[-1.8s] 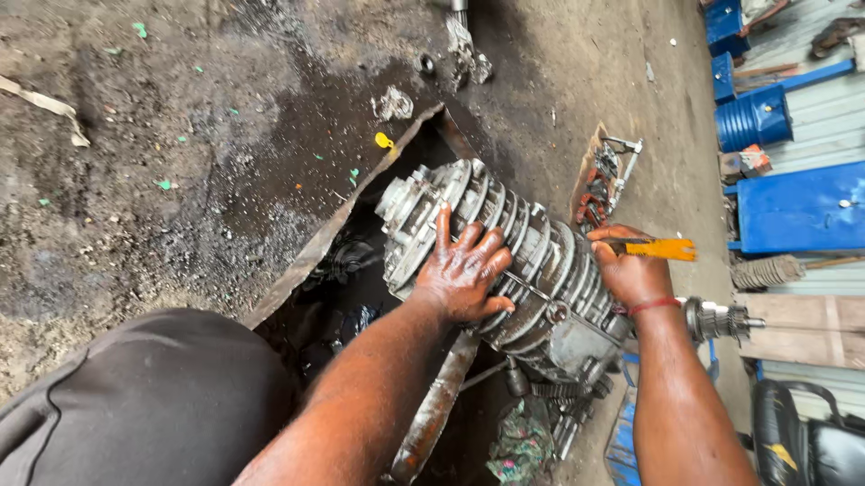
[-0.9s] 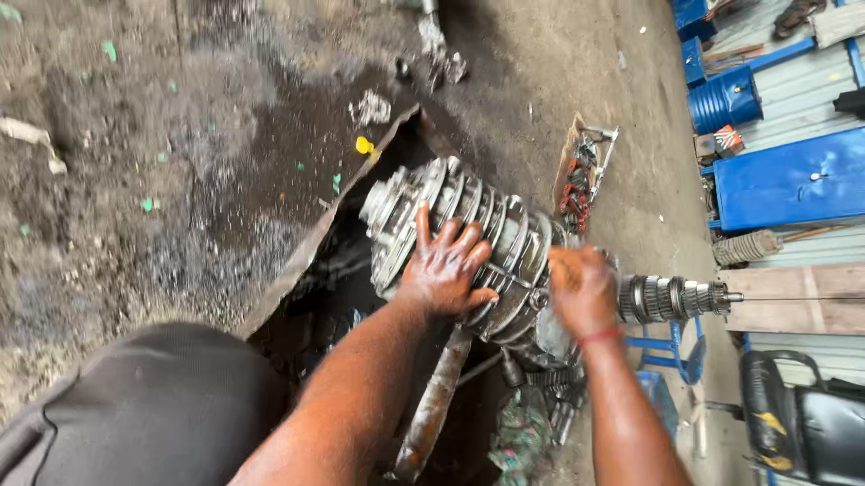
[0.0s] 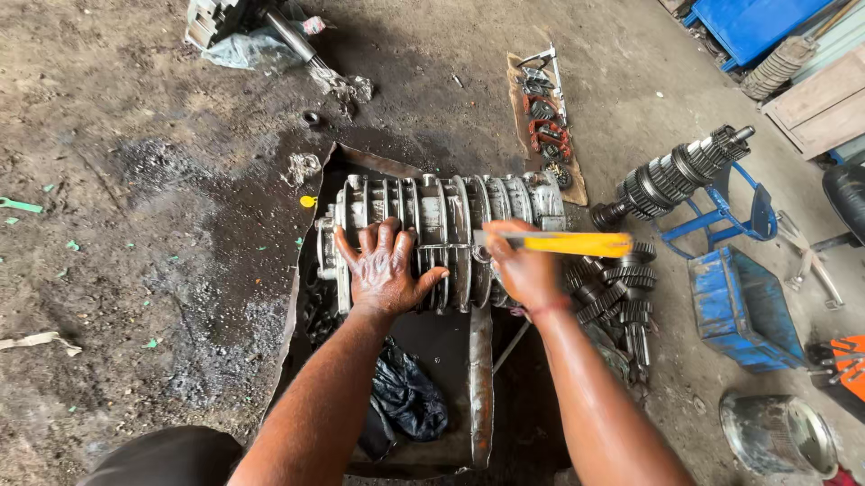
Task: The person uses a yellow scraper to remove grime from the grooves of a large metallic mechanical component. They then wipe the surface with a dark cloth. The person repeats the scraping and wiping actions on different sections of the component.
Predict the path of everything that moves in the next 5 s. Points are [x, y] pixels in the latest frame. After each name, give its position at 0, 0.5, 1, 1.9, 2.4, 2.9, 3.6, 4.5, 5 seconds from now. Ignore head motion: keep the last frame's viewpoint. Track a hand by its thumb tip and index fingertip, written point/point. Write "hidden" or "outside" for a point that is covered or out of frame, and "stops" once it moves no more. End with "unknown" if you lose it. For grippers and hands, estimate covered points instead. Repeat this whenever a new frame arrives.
yellow-handled scraper: [557, 243] [549, 393] [509, 386] [522, 433] [525, 385] [479, 360] [499, 344] [511, 339] [484, 334]
left hand: [446, 273]/[406, 237] [441, 276]/[402, 229] [406, 295]/[402, 227] [430, 324]/[439, 240] [433, 325]/[430, 233] [435, 319]/[432, 230] [444, 315]/[441, 225] [437, 318]/[436, 227] [427, 318]/[445, 224]
right hand: [491, 240]/[487, 234] [497, 391]/[495, 381] [485, 395]/[475, 387] [509, 445]/[481, 390] [509, 415]/[517, 332] [495, 382]/[488, 312] [493, 335]/[493, 302] [501, 317]/[493, 294] [485, 354]/[481, 321]

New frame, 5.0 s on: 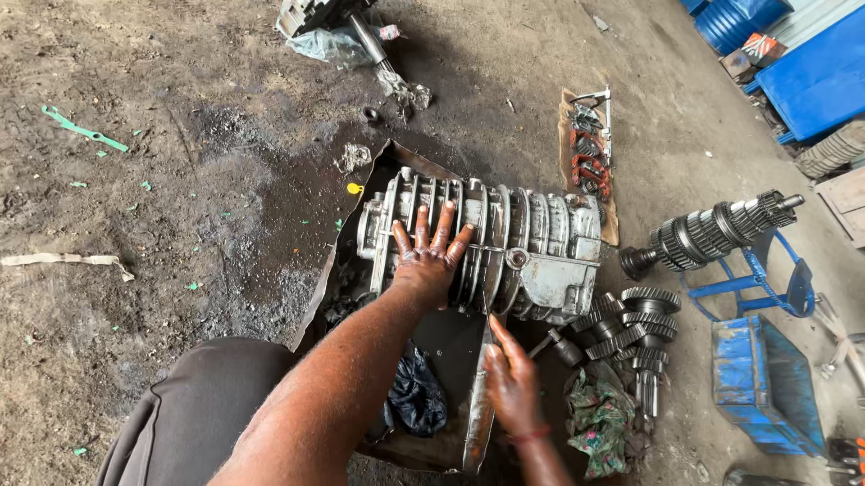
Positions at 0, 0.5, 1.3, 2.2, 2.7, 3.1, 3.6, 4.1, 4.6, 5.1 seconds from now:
yellow-handled scraper: [491, 331] [481, 310] [468, 346] [471, 351] [476, 337] [464, 348] [463, 343] [465, 349] [471, 339] [454, 358]
left hand: [440, 306]/[470, 222] [442, 305]/[470, 224] [447, 312]/[470, 223] [487, 297]/[465, 222] [489, 297]/[464, 222] [483, 298]/[462, 222] [486, 296]/[463, 222] [480, 307]/[464, 224] [458, 318]/[467, 223] [453, 296]/[472, 218]
right hand: [490, 348]/[490, 318] [477, 327]/[483, 298] [475, 324]/[472, 320] [469, 321]/[460, 325] [472, 323]/[466, 325] [464, 321]/[459, 325] [472, 317]/[466, 319] [469, 327]/[470, 324] [467, 336]/[464, 335] [441, 368]/[435, 372]

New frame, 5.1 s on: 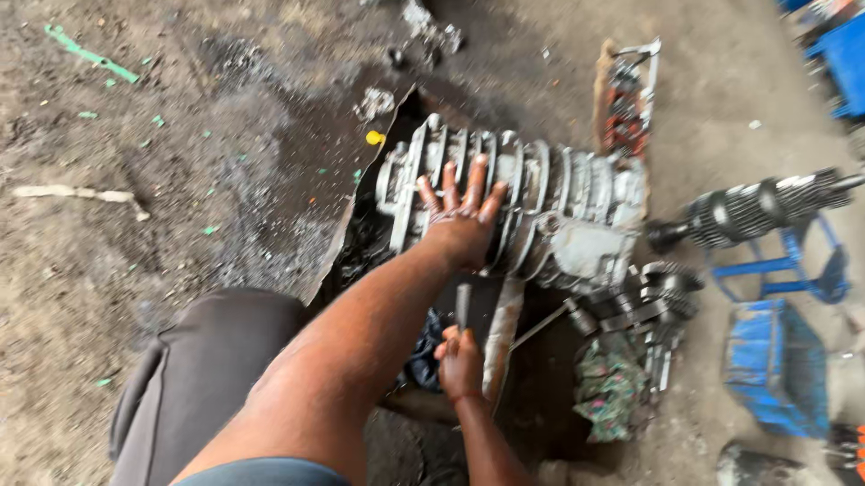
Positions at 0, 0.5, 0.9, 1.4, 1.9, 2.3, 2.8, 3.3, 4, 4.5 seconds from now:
yellow-handled scraper: [461, 321] [394, 365] stops
dark wet cloth: [426, 354] [423, 351] [451, 324] [456, 333] [568, 246] [527, 199] [526, 233] [480, 337] [526, 347] [551, 333]
left hand: [471, 260]/[501, 179] [469, 250]/[496, 181] [474, 253]/[492, 179] [474, 250]/[496, 182] [482, 253]/[502, 184] [491, 269]/[499, 190] [494, 257]/[508, 197] [489, 242]/[510, 184] [495, 268]/[511, 185] [494, 267]/[511, 183]
right hand: [448, 330]/[441, 334] [431, 377]/[426, 345] [455, 310]/[473, 286] [472, 332]/[475, 323] [590, 223]/[616, 215] [533, 164]/[549, 144] [519, 254]/[530, 221] [493, 309]/[494, 302] [583, 317]/[586, 305] [643, 321]/[629, 316]

